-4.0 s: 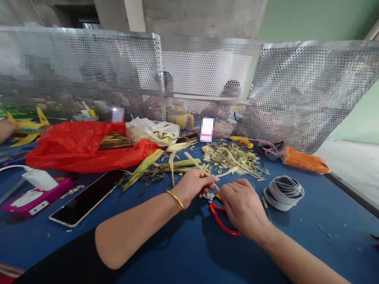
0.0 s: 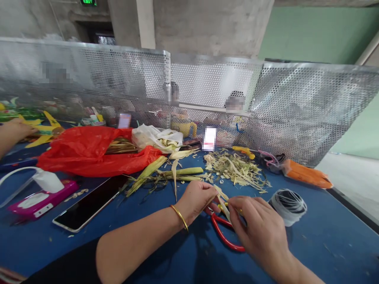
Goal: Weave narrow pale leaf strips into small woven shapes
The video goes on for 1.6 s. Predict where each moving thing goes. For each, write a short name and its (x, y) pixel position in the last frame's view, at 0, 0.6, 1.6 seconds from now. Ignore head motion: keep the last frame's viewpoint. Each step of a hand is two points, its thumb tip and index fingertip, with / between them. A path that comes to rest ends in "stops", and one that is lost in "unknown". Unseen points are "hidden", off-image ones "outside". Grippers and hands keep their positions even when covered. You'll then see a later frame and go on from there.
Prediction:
left hand: (221, 193)/(221, 200) (224, 187)/(227, 198) (232, 197)/(229, 201)
right hand: (233, 206)/(230, 209) (225, 215)/(216, 206) (227, 205)/(224, 212)

